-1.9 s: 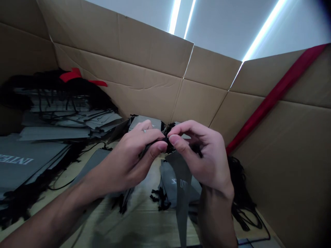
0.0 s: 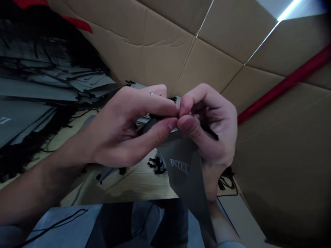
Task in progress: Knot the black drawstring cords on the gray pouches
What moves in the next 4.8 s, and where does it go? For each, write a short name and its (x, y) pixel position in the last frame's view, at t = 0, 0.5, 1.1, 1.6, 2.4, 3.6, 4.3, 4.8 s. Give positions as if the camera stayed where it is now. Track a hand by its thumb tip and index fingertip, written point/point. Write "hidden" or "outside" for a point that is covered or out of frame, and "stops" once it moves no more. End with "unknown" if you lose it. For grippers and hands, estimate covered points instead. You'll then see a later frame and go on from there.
gray INTEX drawstring pouch: (115, 171) (93, 168) (113, 166) (120, 176) (114, 176) (97, 174) (94, 174) (104, 176)
gray INTEX drawstring pouch: (187, 180) (177, 180) (187, 167) (196, 178) (179, 160) (166, 171) (150, 167) (187, 170)
left hand: (181, 122)/(171, 135) (173, 113)/(159, 135) (169, 124)/(163, 133) (175, 129)/(165, 147) (178, 105)/(158, 126) (169, 106)/(135, 124) (169, 108)/(134, 124) (174, 104)/(146, 125)
right hand: (164, 126)/(183, 119) (168, 123)/(177, 105) (163, 121)/(172, 117) (181, 120)/(180, 108) (196, 96)/(192, 109) (188, 108)/(193, 104) (185, 109)/(191, 107) (162, 114)/(172, 108)

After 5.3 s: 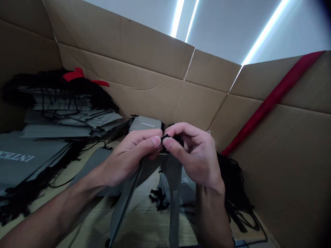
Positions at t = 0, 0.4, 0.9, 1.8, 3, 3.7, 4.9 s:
gray INTEX drawstring pouch: (126, 196) (124, 191) (109, 202) (108, 202) (136, 194) (138, 200) (124, 205)
gray INTEX drawstring pouch: (174, 196) (176, 196) (183, 200) (175, 197) (166, 183) (164, 189) (179, 194)
left hand: (163, 135)/(149, 155) (166, 145)/(155, 162) (169, 154)/(165, 171) (167, 147)/(145, 166) (167, 136)/(160, 157) (166, 138)/(157, 155) (170, 147)/(156, 165)
right hand: (160, 140)/(164, 139) (161, 151)/(169, 133) (164, 157)/(167, 147) (160, 158)/(164, 146) (157, 140)/(167, 142) (159, 130)/(167, 134) (162, 147)/(166, 142)

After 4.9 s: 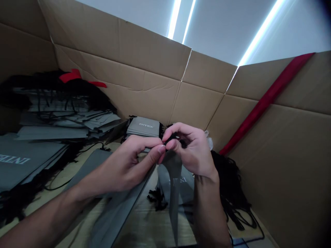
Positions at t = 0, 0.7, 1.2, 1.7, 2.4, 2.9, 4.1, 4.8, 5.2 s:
gray INTEX drawstring pouch: (120, 205) (130, 197) (99, 202) (99, 202) (93, 202) (92, 203) (121, 138) (141, 176) (138, 164)
gray INTEX drawstring pouch: (174, 193) (168, 182) (167, 187) (153, 174) (155, 171) (154, 171) (155, 204) (167, 192) (157, 177)
left hand: (166, 147)/(153, 165) (157, 138)/(145, 155) (156, 131)/(137, 151) (153, 129)/(137, 149) (155, 132)/(136, 150) (155, 131)/(139, 150) (81, 95)/(90, 111) (159, 138)/(159, 136) (157, 141)/(160, 138)
right hand: (158, 148)/(163, 142) (172, 126)/(172, 134) (179, 135)/(176, 138) (174, 132)/(183, 127) (160, 136)/(165, 136) (159, 134)/(165, 133) (138, 166)/(145, 154) (158, 139)/(173, 143) (166, 140)/(163, 137)

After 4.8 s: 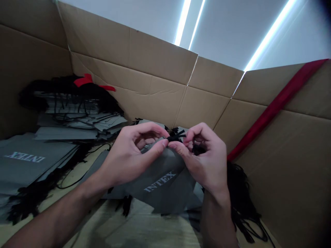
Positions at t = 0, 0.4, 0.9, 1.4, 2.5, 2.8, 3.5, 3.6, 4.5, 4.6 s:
gray INTEX drawstring pouch: (153, 179) (150, 167) (142, 187) (137, 185) (141, 196) (137, 207) (148, 183) (148, 183) (151, 176) (150, 176)
gray INTEX drawstring pouch: (178, 196) (169, 181) (174, 198) (170, 192) (169, 197) (173, 198) (181, 203) (178, 199) (178, 193) (178, 196)
left hand: (171, 142)/(170, 140) (168, 145)/(170, 142) (164, 153)/(169, 154) (163, 153)/(165, 154) (161, 161)/(165, 159) (167, 157)/(166, 149) (173, 153)/(173, 147) (174, 154)/(173, 148) (174, 150)/(173, 152) (173, 149)/(172, 155)
right hand: (169, 143)/(183, 147) (176, 144)/(174, 141) (173, 153)/(171, 149) (173, 154)/(170, 150) (173, 159)/(173, 156) (174, 153)/(177, 151) (173, 143)/(175, 145) (173, 142)/(175, 146) (175, 137)/(179, 141) (171, 144)/(178, 140)

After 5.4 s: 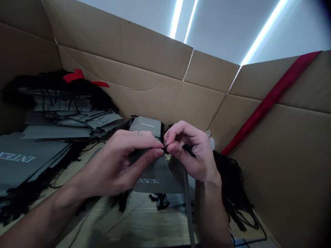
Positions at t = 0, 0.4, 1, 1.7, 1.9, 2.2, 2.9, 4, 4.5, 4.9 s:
gray INTEX drawstring pouch: (145, 178) (142, 190) (146, 206) (153, 209) (152, 209) (149, 165) (141, 181) (157, 186) (143, 197) (143, 181)
gray INTEX drawstring pouch: (187, 196) (184, 204) (189, 210) (202, 213) (207, 216) (185, 192) (181, 206) (193, 203) (190, 190) (189, 193)
left hand: (161, 152)/(157, 165) (165, 153)/(164, 163) (160, 168)/(146, 184) (164, 174)/(156, 192) (164, 165)/(155, 182) (157, 146)/(152, 157) (159, 146)/(159, 153) (167, 156)/(162, 168) (160, 144)/(153, 158) (160, 137)/(156, 147)
right hand: (160, 158)/(167, 147) (159, 158)/(165, 149) (167, 167)/(167, 157) (172, 174)/(172, 160) (169, 160)/(168, 150) (164, 143)/(170, 131) (154, 156)/(162, 136) (163, 155)/(164, 147) (192, 119)/(184, 131) (174, 130)/(174, 134)

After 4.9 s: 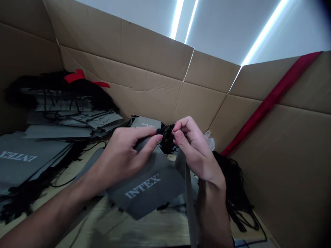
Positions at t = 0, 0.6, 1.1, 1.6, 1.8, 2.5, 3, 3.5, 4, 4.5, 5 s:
gray INTEX drawstring pouch: (143, 180) (136, 182) (139, 174) (130, 166) (130, 167) (144, 165) (141, 160) (138, 161) (143, 133) (116, 135) (112, 166)
gray INTEX drawstring pouch: (188, 193) (175, 204) (173, 179) (159, 176) (158, 175) (166, 191) (164, 186) (173, 182) (162, 167) (143, 202) (147, 200)
left hand: (159, 137)/(156, 148) (170, 151)/(166, 158) (159, 137)/(156, 138) (150, 132)/(156, 133) (151, 132)/(156, 134) (158, 139)/(159, 142) (155, 142)/(159, 148) (150, 126)/(150, 131) (134, 120)/(134, 109) (104, 146)/(108, 138) (96, 157)/(93, 157)
right hand: (173, 130)/(174, 134) (183, 144)/(170, 129) (164, 134)/(168, 132) (167, 135)/(171, 132) (167, 134)/(169, 133) (153, 143)/(158, 137) (156, 140)/(162, 140) (165, 130)/(171, 128) (161, 136)/(155, 136) (137, 143)/(139, 140) (131, 161)/(135, 157)

